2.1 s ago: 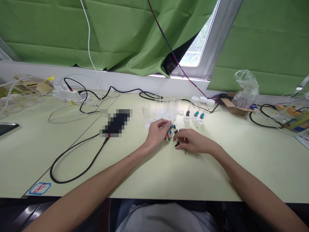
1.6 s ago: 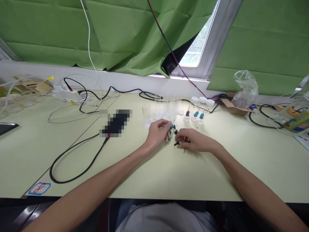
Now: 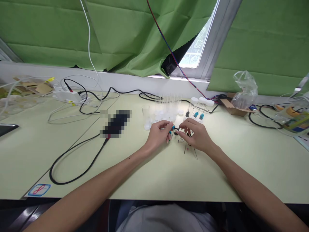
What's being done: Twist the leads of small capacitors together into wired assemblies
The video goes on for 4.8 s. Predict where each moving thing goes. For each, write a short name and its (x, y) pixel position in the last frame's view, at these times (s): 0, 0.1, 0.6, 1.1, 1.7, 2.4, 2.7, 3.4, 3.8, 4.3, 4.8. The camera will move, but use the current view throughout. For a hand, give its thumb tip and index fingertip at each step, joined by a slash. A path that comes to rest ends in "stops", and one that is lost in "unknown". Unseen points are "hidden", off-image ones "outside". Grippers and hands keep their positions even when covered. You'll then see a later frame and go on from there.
small black cylindrical part: (177, 130) (177, 129) (177, 128) (178, 127) stops
left hand: (176, 122)/(175, 128) (175, 122)/(175, 128) (175, 122)/(174, 127) (176, 122)/(176, 124) stops
right hand: (178, 132)/(180, 131) (178, 131)/(180, 131) (178, 130)/(180, 130) (178, 128)/(181, 129) (179, 124)/(181, 132) (180, 122)/(179, 128) (177, 128)/(179, 124) (180, 122)/(180, 126) (179, 127)/(180, 122) (179, 125)/(180, 123) (181, 121)/(180, 125)

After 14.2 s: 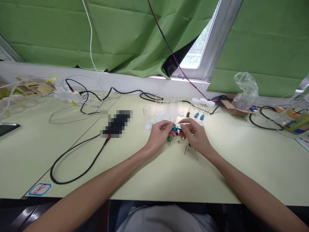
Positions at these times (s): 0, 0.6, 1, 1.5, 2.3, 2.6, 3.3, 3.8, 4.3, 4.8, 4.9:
right hand: (181, 125)/(179, 125) (179, 129)/(180, 123) (181, 126)/(179, 126) (178, 129)/(178, 125) (178, 130)/(179, 125) (180, 127)/(178, 126) (179, 128)/(178, 125) (177, 130)/(178, 126) (179, 128)/(178, 126) stops

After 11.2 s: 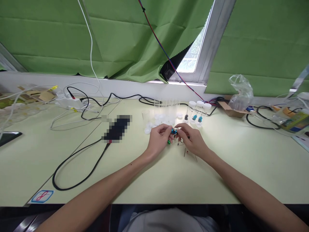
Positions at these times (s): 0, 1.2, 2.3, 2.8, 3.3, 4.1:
blue component with thin metal lead: (173, 132) (172, 132) (173, 133) (173, 133) (176, 134) (179, 129)
left hand: (174, 126)/(174, 131) (173, 127)/(174, 131) (174, 127)/(174, 133) (174, 128)/(174, 133) (175, 130)/(178, 128) (153, 116)/(143, 104)
right hand: (178, 130)/(175, 130) (175, 135)/(177, 134) (177, 132)/(178, 139) (175, 133)/(177, 139) (174, 137)/(173, 139) (177, 132)/(177, 131)

